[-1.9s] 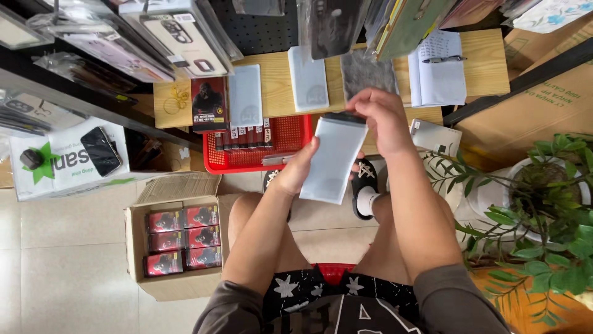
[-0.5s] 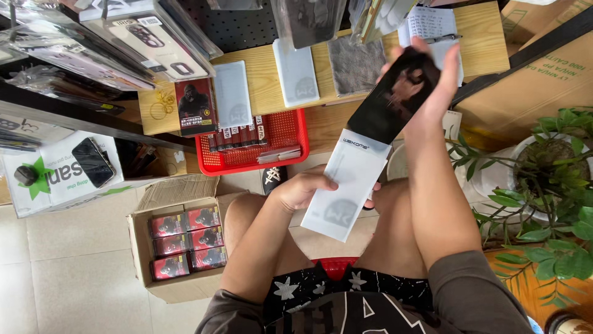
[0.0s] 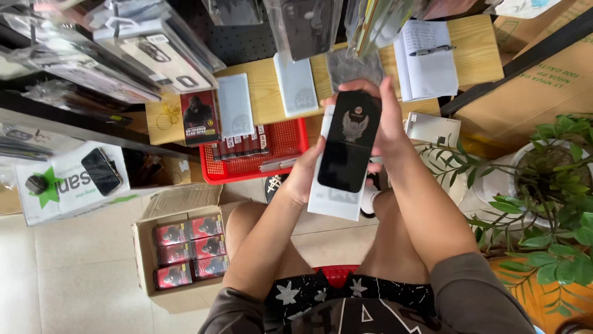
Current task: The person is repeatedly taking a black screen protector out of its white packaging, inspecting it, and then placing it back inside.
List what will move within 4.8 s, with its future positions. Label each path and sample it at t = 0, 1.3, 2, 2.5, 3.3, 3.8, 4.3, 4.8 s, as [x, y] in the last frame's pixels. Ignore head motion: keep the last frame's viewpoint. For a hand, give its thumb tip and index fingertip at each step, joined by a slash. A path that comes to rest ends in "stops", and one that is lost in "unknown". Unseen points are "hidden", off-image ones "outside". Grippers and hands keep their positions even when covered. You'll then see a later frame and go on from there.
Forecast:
black screen protector: [349, 141] [295, 139] [285, 130] [318, 147] [295, 134] [317, 149] [290, 126] [312, 141]
white packaging sleeve: [332, 197] [270, 129] [256, 113] [296, 116] [270, 113] [301, 119] [262, 111] [292, 117]
left hand: [325, 131]/[374, 145] [269, 126]/[295, 114] [257, 123]/[288, 106] [298, 131]/[320, 136] [269, 119]/[305, 110] [302, 133]/[333, 135] [264, 111]/[301, 102] [285, 125]/[328, 124]
right hand: [386, 75]/[340, 85] [306, 173]/[285, 136] [302, 202]/[275, 170] [343, 136]/[325, 97] [300, 187]/[277, 155] [340, 142]/[319, 101] [298, 212]/[272, 178] [315, 174]/[291, 138]

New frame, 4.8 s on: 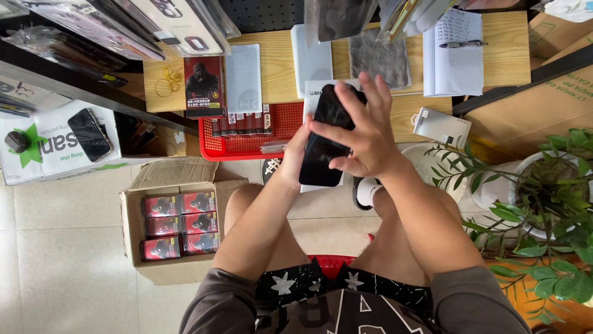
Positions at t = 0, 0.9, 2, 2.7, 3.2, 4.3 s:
black screen protector: [329, 133] [338, 138] [314, 133] [296, 122] [298, 121] [343, 137]
white packaging sleeve: [310, 104] [315, 116] [305, 137] [304, 135] [291, 133] [312, 148]
left hand: [302, 112]/[349, 116] [320, 125]/[358, 132] [307, 104]/[330, 110] [289, 99]/[308, 100] [287, 99]/[312, 104] [322, 117]/[325, 121]
right hand: [330, 169]/[308, 128] [360, 136]/[356, 85] [337, 186]/[316, 140] [324, 227]/[296, 185] [336, 224]/[302, 184] [361, 144]/[360, 85]

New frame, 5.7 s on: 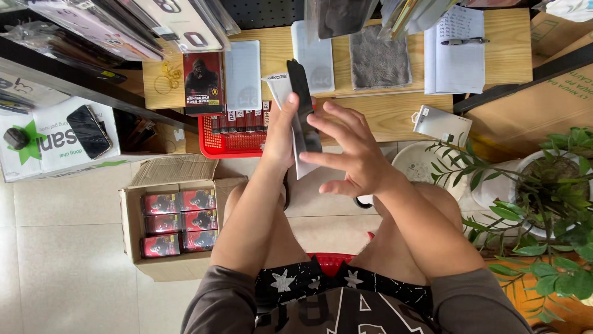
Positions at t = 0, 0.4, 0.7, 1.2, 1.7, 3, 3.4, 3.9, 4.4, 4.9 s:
black screen protector: [304, 109] [329, 115] [336, 118] [351, 129] [331, 106] [283, 106] [295, 109] [287, 108] [332, 131] [346, 124]
white packaging sleeve: [293, 125] [313, 128] [321, 131] [334, 133] [317, 135] [287, 154] [295, 158] [296, 168] [315, 122] [322, 131]
left hand: [292, 95]/[298, 88] [319, 125]/[317, 82] [343, 160]/[318, 74] [360, 173]/[341, 91] [326, 122]/[317, 83] [252, 90]/[306, 84] [268, 97]/[313, 90] [247, 86]/[310, 78] [325, 144]/[339, 103] [350, 157]/[338, 94]
right hand: [320, 198]/[301, 161] [348, 175]/[318, 136] [355, 174]/[327, 129] [376, 140]/[365, 90] [340, 163]/[321, 120] [328, 177]/[311, 141] [314, 192]/[296, 152] [330, 185]/[316, 140] [348, 157]/[358, 102] [355, 154]/[368, 81]

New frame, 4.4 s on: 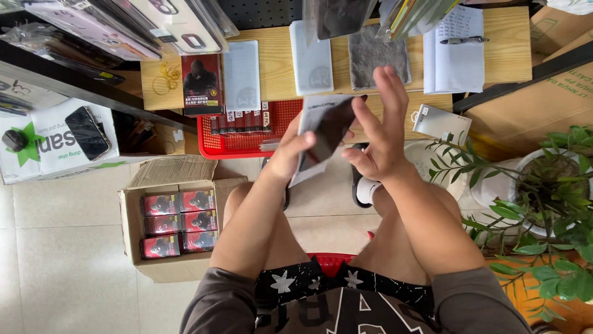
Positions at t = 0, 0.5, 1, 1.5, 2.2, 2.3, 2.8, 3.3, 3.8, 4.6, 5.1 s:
black screen protector: [330, 130] [343, 122] [385, 121] [368, 125] [368, 122] [370, 122] [370, 129] [373, 126] [369, 118] [392, 86] [387, 89]
white packaging sleeve: [312, 121] [320, 129] [311, 117] [319, 123] [318, 137] [319, 137] [318, 133] [314, 123] [320, 129] [322, 134] [322, 147]
left hand: [322, 143]/[336, 101] [348, 155]/[335, 93] [325, 120]/[322, 93] [335, 120]/[332, 98] [334, 107]/[339, 97] [334, 111]/[343, 98] [324, 105]/[332, 99] [312, 107]/[314, 97] [315, 109]/[319, 95] [328, 114]/[328, 111] [333, 118]/[333, 113]
right hand: [345, 156]/[354, 101] [352, 153]/[365, 79] [441, 89]/[379, 65] [416, 91]/[357, 76] [415, 78]/[357, 71] [417, 81]/[359, 72] [419, 102]/[354, 88] [372, 111]/[357, 80] [390, 99]/[371, 65] [454, 60]/[427, 52] [438, 60]/[426, 59]

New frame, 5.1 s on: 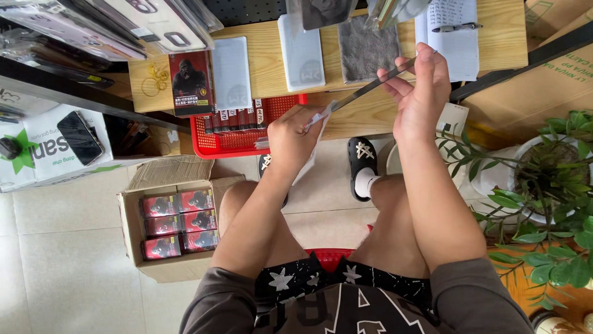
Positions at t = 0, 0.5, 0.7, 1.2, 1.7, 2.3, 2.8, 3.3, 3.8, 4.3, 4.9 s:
black screen protector: [378, 83] [377, 87] [373, 90] [359, 92] [328, 99] hidden hidden hidden hidden hidden hidden
white packaging sleeve: [315, 144] [318, 152] [324, 157] [326, 161] [324, 149] [322, 146] [322, 136] [321, 90] [326, 95] [322, 89] [321, 84]
left hand: [324, 114]/[324, 109] [328, 119]/[330, 113] [332, 120]/[331, 116] [341, 126]/[315, 141] [330, 117]/[330, 119] [329, 111]/[326, 104] [332, 119]/[325, 110] [299, 97]/[282, 87] [316, 104]/[285, 93] [298, 96]/[286, 90] [284, 91]/[279, 81]
right hand: [428, 51]/[417, 50] [425, 53]/[413, 50] [417, 57]/[418, 47] [386, 77]/[384, 48] [342, 96]/[332, 85] [334, 121]/[326, 106] [330, 112]/[324, 94] [340, 87]/[351, 84] [324, 101]/[364, 91] [336, 85]/[353, 83] [349, 86]/[355, 83]

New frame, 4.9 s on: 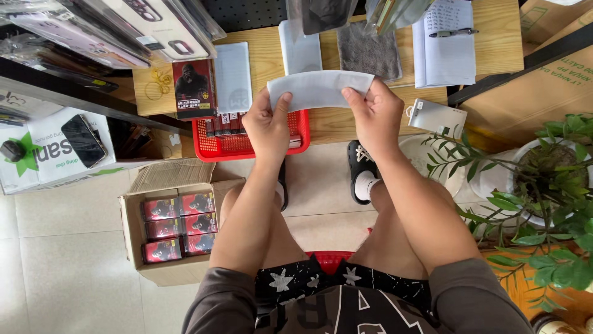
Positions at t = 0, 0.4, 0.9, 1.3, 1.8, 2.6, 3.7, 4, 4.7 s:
white packaging sleeve: [321, 88] [309, 89] [325, 94] [324, 95] [318, 90] [328, 74] [299, 58] stops
left hand: [284, 95]/[279, 85] [277, 92]/[251, 64] [315, 106]/[290, 91] [314, 103]/[285, 97] [289, 93]/[283, 85] [275, 89]/[259, 76] [292, 110]/[291, 100] [290, 112]/[290, 104] [236, 103]/[237, 113]
right hand: [348, 89]/[354, 87] [327, 118]/[339, 71] [333, 94]/[354, 87] [322, 101]/[360, 95] [339, 89]/[350, 84] [351, 78]/[347, 75] [305, 96]/[299, 76] [300, 101]/[299, 78] [351, 81]/[351, 74]

